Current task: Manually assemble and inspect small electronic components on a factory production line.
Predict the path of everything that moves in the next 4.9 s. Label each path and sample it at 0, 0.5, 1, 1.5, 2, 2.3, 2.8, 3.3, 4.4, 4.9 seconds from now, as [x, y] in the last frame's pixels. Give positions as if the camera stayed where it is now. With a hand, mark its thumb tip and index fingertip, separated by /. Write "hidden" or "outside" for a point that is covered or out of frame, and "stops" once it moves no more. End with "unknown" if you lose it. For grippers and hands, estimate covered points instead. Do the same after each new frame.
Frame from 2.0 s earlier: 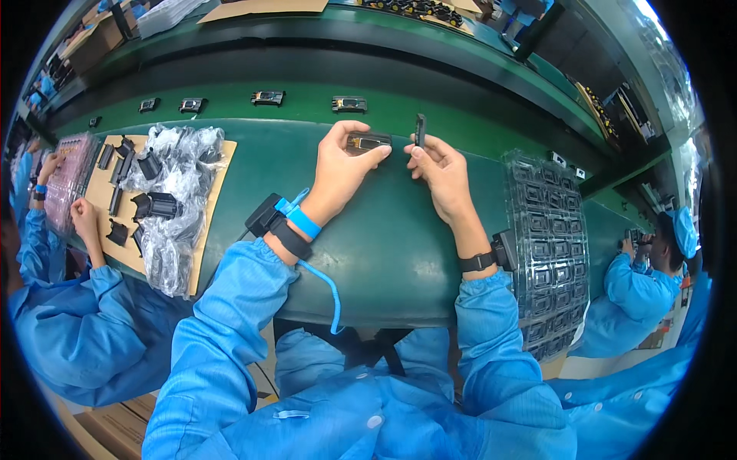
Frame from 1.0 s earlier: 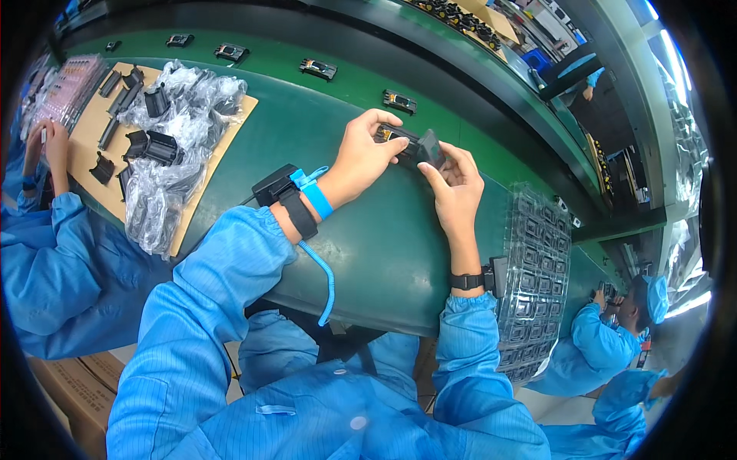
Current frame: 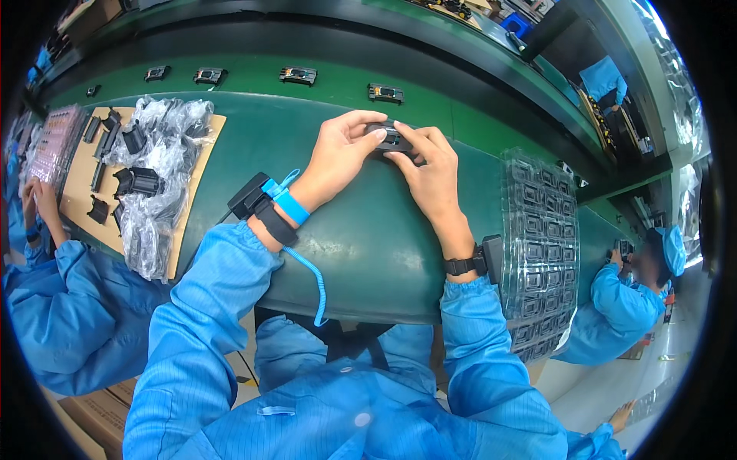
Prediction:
black device body with circuit board: [383, 140] [385, 142] [380, 138] [355, 126] [376, 140] [382, 142] [385, 141] hidden hidden hidden
gray cover with window: [390, 137] [395, 138] [405, 128] [411, 130] [407, 143] [408, 147] [412, 138] [508, 116] [555, 149] [555, 149]
black device body with circuit board: [386, 93] [386, 93] [386, 93] [386, 93] [386, 93] [386, 93] [386, 93] hidden [415, 132] [424, 139]
left hand: [382, 133]/[387, 120] [383, 136]/[389, 120] [375, 123]/[373, 111] [370, 127]/[363, 110] [359, 108]/[377, 116] [369, 117]/[383, 118] [371, 125]/[376, 111] [370, 137]/[371, 129] [337, 117]/[337, 106] [346, 117]/[348, 106]
right hand: [391, 155]/[399, 125] [393, 155]/[400, 125] [400, 146]/[415, 117] [395, 146]/[411, 116] [388, 157]/[397, 124] [387, 158]/[396, 126] [407, 134]/[405, 119] [435, 105]/[451, 100] [368, 123]/[365, 111] [374, 122]/[375, 112]

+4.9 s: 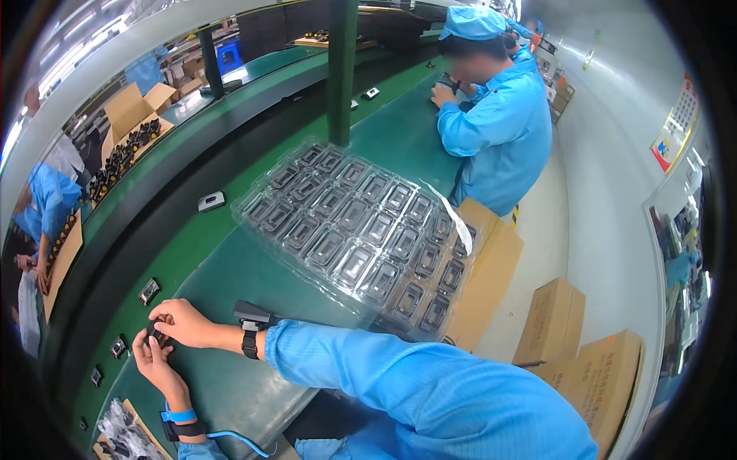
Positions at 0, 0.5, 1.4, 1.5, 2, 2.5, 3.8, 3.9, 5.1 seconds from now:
black device body with circuit board: [157, 333] [157, 318] [162, 326] [164, 322] [163, 325] stops
gray cover with window: hidden hidden hidden hidden hidden [192, 284] [174, 309] stops
left hand: [151, 337]/[147, 328] [161, 315]/[153, 310] [170, 314]/[161, 308] [171, 311]/[162, 305] [171, 312]/[163, 307] [168, 313]/[160, 308] [156, 316]/[158, 308] [161, 309]/[163, 303] [166, 313]/[164, 305]
right hand: [158, 326]/[154, 317] [164, 312]/[160, 303] [321, 268]/[335, 252] [317, 270]/[329, 254] [316, 262]/[335, 252] [189, 277]/[195, 281] [174, 321]/[164, 302] [185, 316]/[172, 294] [179, 303]/[171, 295]

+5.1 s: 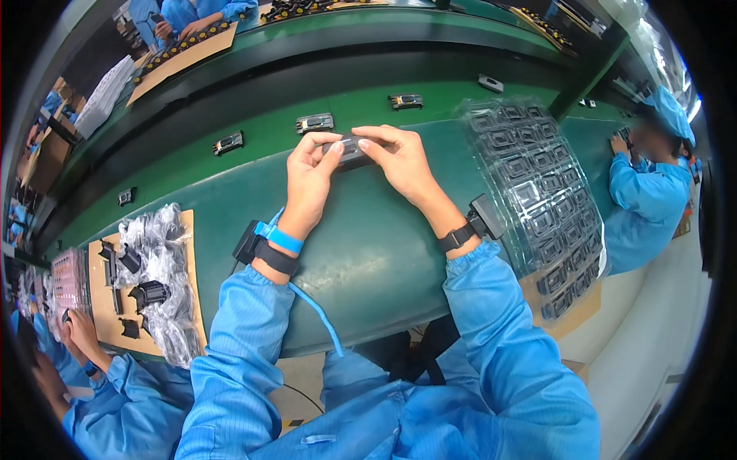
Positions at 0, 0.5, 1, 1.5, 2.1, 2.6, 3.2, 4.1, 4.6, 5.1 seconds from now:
gray cover with window: [351, 148] [352, 146] [353, 145] [386, 97] [409, 90] stops
black device body with circuit board: [405, 101] [405, 101] [405, 101] hidden hidden [346, 150] [352, 151] [357, 162] [351, 162] [343, 161]
left hand: [340, 145]/[342, 137] [345, 147]/[342, 128] [348, 149]/[343, 131] [338, 139]/[332, 125] [340, 146]/[342, 138] [337, 141]/[336, 131] [346, 151]/[343, 138] [333, 151]/[327, 142] stops
right hand: [362, 144]/[355, 132] [364, 145]/[360, 126] [364, 147]/[360, 129] [392, 95]/[394, 86] [424, 96]/[435, 89] [349, 158]/[352, 125] [362, 149]/[358, 135] [499, 155]/[494, 148] [514, 177]/[504, 165] [476, 149]/[472, 134]

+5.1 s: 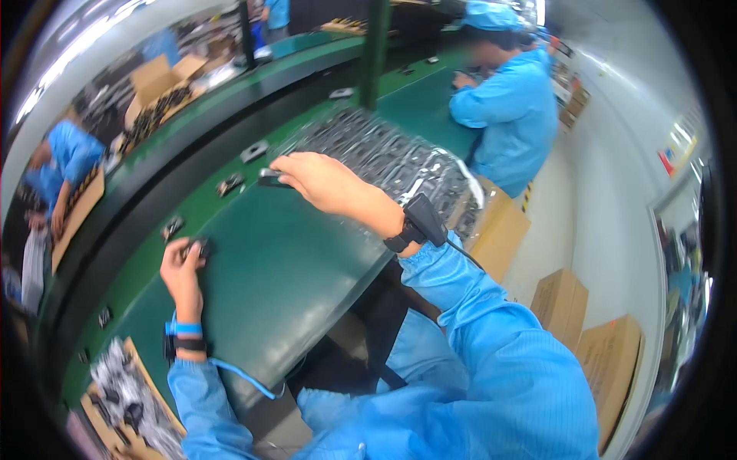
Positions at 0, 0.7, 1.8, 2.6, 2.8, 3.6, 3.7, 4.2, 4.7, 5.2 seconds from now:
black device body with circuit board: [193, 250] [216, 240] [215, 237] hidden hidden hidden hidden hidden hidden hidden
gray cover with window: [274, 178] [227, 234] [228, 227] [188, 216] stops
black device body with circuit board: [230, 184] [230, 184] [230, 184] [230, 184] [230, 184] [211, 204] [204, 222] [201, 246] stops
left hand: [196, 244]/[191, 239] [202, 236]/[204, 227] [198, 233]/[199, 219] [172, 241]/[168, 236] [173, 240]/[172, 236] [183, 237]/[184, 231] [192, 234]/[190, 225] [190, 241]/[191, 235] stops
right hand: [291, 182]/[283, 172] [216, 230]/[216, 224] [222, 228]/[213, 217] [181, 212]/[178, 204] [193, 205]/[187, 194] [201, 215]/[209, 190] [200, 237]/[204, 206] [211, 234]/[203, 225] [206, 238]/[202, 229] [204, 241]/[200, 231]

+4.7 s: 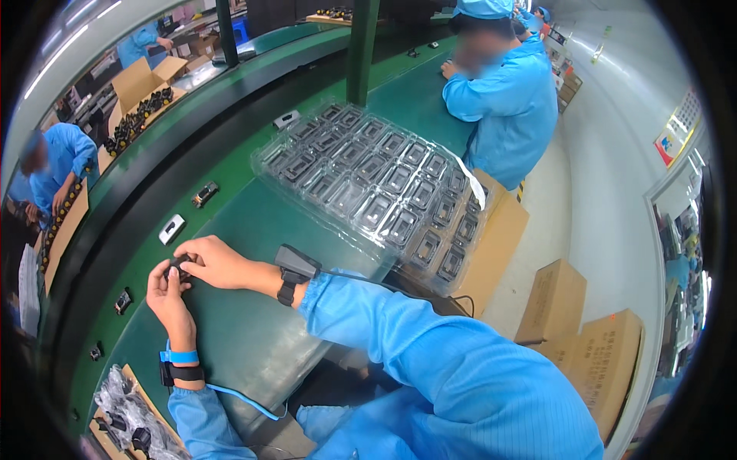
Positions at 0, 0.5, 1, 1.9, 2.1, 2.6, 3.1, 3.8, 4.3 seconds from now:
black device body with circuit board: [179, 269] [173, 272] [168, 281] [172, 294] [171, 297] [165, 294] [173, 296] [184, 300] [175, 291]
gray cover with window: hidden hidden hidden [385, 214] [385, 211] [231, 256] [197, 255] [200, 261] [194, 260]
left hand: [172, 268]/[170, 260] [173, 268]/[171, 259] [196, 265]/[186, 250] [198, 269]/[189, 256] [198, 267]/[190, 256] [183, 260]/[187, 249] stops
right hand: [185, 265]/[180, 255] [184, 268]/[178, 258] [194, 266]/[188, 251] [402, 211]/[383, 209] [406, 213]/[388, 209] [237, 255]/[228, 243] [195, 251]/[194, 243] [200, 253]/[201, 252] [202, 249]/[199, 246]

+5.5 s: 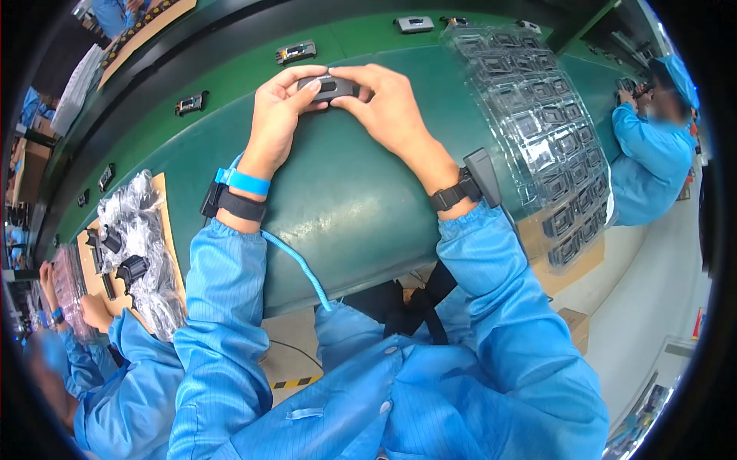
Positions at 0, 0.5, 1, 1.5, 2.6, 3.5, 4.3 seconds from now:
gray cover with window: [328, 86] [346, 21] [416, 20] stops
black device body with circuit board: [454, 21] [454, 21] [467, 27] [331, 2] [307, 79] [313, 91] [303, 94]
left hand: [319, 83]/[325, 69] [311, 80]/[307, 61] [329, 86]/[330, 73] [299, 75]/[284, 53] [310, 82]/[307, 70] [315, 89]/[311, 77] [316, 90]/[313, 80]
right hand: [342, 101]/[337, 72] [368, 17]/[364, 8] [460, 18]/[466, 11] [332, 22]/outside [323, 82]/[320, 68] [557, 199]/[552, 188] [574, 197]/[576, 192]

